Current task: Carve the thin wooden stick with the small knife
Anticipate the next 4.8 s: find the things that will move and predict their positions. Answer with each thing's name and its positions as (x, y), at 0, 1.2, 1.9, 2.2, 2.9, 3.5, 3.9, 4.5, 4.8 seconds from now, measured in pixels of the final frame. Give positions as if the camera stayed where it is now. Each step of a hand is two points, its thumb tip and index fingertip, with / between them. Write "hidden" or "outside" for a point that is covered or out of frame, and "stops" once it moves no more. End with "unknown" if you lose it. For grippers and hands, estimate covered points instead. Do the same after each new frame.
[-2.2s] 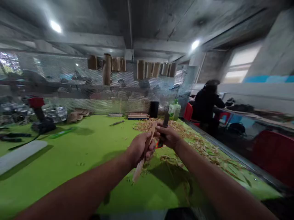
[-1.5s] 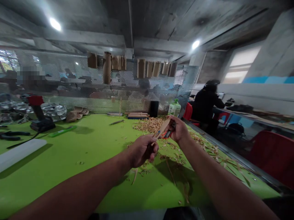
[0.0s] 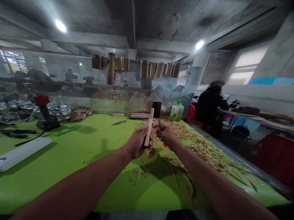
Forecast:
thin wooden stick: (150, 126) (155, 135) (154, 136) (170, 142) (150, 137) (148, 133) (149, 136) (163, 143) (150, 136)
small knife with orange-tipped handle: (162, 129) (166, 126) (161, 127) (162, 127) (164, 126) (154, 132) (156, 130) (176, 124) (161, 128)
left hand: (150, 125)/(152, 130) (159, 141)/(160, 128) (158, 142)/(159, 130) (169, 154)/(172, 135) (155, 139)/(155, 138) (153, 137)/(151, 135) (156, 139)/(155, 138) (168, 150)/(169, 141) (155, 138)/(155, 135)
right hand: (154, 131)/(153, 129) (166, 127)/(164, 127) (162, 129)/(160, 130) (172, 126)/(170, 127) (158, 123)/(155, 128) (156, 132)/(155, 134) (159, 129)/(158, 131) (175, 124)/(173, 124) (160, 128)/(157, 129)

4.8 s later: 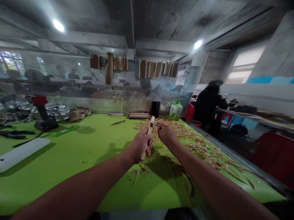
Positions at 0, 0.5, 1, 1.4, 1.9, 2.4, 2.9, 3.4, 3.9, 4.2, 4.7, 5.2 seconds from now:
thin wooden stick: (148, 136) (147, 134) (163, 144) (149, 135) (149, 136) (169, 146) (151, 135) (156, 138) (154, 135) (155, 135) (145, 127) (147, 128)
small knife with orange-tipped handle: (160, 128) (152, 131) (156, 129) (160, 127) (156, 128) (160, 129) (165, 129) (168, 126) (168, 126) (169, 125) (161, 128) (152, 131)
left hand: (154, 138)/(154, 135) (152, 138)/(150, 137) (166, 150)/(167, 140) (153, 138)/(155, 135) (154, 139)/(154, 139) (169, 149)/(172, 143) (155, 136)/(156, 131) (160, 141)/(162, 141) (151, 133)/(157, 138) (150, 132)/(156, 136) (149, 133)/(149, 133) (151, 134)/(149, 132)
right hand: (159, 128)/(156, 128) (154, 133)/(153, 134) unknown

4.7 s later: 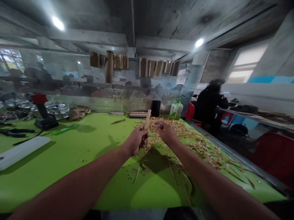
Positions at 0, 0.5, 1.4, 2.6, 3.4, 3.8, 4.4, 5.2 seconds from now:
thin wooden stick: (146, 126) (147, 127) (151, 127) (148, 130) (151, 134) (149, 132) (147, 132) (149, 135)
small knife with orange-tipped handle: (161, 126) (152, 130) (166, 125) (153, 130) (161, 124) (169, 123) (153, 130) (155, 129)
left hand: (149, 132)/(149, 132) (151, 133)/(149, 131) (152, 135)/(153, 132) (151, 134)/(150, 133) (155, 137)/(157, 131) (153, 136)/(154, 130) (152, 131)/(152, 129) (156, 137)/(156, 132)
right hand: (156, 126)/(155, 126) (154, 132)/(152, 132) (160, 121)/(159, 127) (156, 131)/(154, 133) (165, 124)/(163, 125) (169, 124)/(167, 124) (153, 131)/(150, 131) (158, 128)/(156, 129)

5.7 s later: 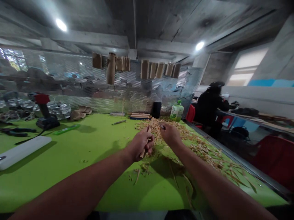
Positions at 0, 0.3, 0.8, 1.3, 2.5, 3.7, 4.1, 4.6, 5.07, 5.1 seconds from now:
small knife with orange-tipped handle: (163, 127) (155, 131) (162, 126) (166, 126) (156, 131) (155, 130) (159, 128) (171, 125) (155, 132) (155, 132)
left hand: (154, 136)/(155, 128) (156, 136)/(155, 132) (158, 142)/(158, 131) (154, 134)/(156, 133) (155, 134)/(154, 134) (155, 135)/(155, 132) (157, 136)/(158, 131) (154, 135)/(156, 129) (153, 132)/(153, 133) (153, 132)/(153, 133)
right hand: (162, 127)/(160, 125) (156, 131)/(155, 132) (164, 126)/(162, 128) (164, 126)/(162, 125) (158, 130)/(156, 131) (157, 131)/(155, 131) (161, 127)/(159, 128) (169, 125)/(168, 125) (155, 131)/(152, 131) (154, 132)/(151, 132)

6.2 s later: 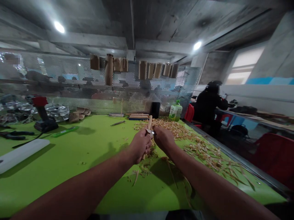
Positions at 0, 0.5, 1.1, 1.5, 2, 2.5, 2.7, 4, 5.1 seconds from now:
thin wooden stick: (148, 133) (148, 136) (148, 135) (150, 136) (163, 145) (152, 133) (151, 133) (154, 139) (157, 140)
small knife with orange-tipped handle: (153, 133) (154, 128) (162, 125) (156, 130) (162, 127) (167, 125) (166, 125) (175, 122) (167, 124)
left hand: (153, 134)/(154, 134) (153, 137)/(155, 134) (152, 136)/(153, 136) (155, 138)/(157, 135) (167, 147)/(166, 138) (155, 136)/(156, 132) (153, 133)/(156, 135) (158, 143)/(159, 135) (161, 144)/(163, 138)
right hand: (155, 132)/(153, 132) (157, 128)/(156, 129) (162, 126)/(159, 124) (157, 129)/(156, 130) (171, 126)/(170, 128) (164, 124)/(161, 122) (162, 124)/(159, 122) (173, 123)/(172, 123) (167, 125)/(164, 124)

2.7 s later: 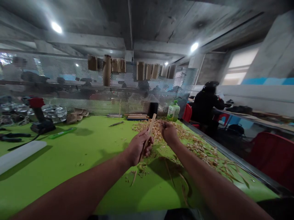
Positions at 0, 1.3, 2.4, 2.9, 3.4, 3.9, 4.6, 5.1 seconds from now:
thin wooden stick: (149, 133) (152, 139) (155, 140) (148, 134) (148, 135) (153, 138) (145, 133) (146, 133)
small knife with orange-tipped handle: (164, 125) (173, 123) (165, 124) (155, 130) (155, 128) (172, 125) (151, 132) (152, 131)
left hand: (151, 134)/(153, 135) (156, 143)/(157, 135) (159, 144)/(161, 138) (152, 136)/(152, 134) (153, 139)/(153, 139) (155, 140)/(158, 142) (150, 135)/(149, 135) (151, 135)/(149, 131)
right hand: (160, 124)/(157, 122) (170, 123)/(170, 123) (165, 126)/(163, 124) (155, 131)/(153, 130) (158, 128)/(155, 127) (170, 124)/(169, 125) (153, 133)/(151, 134) (153, 133)/(151, 133)

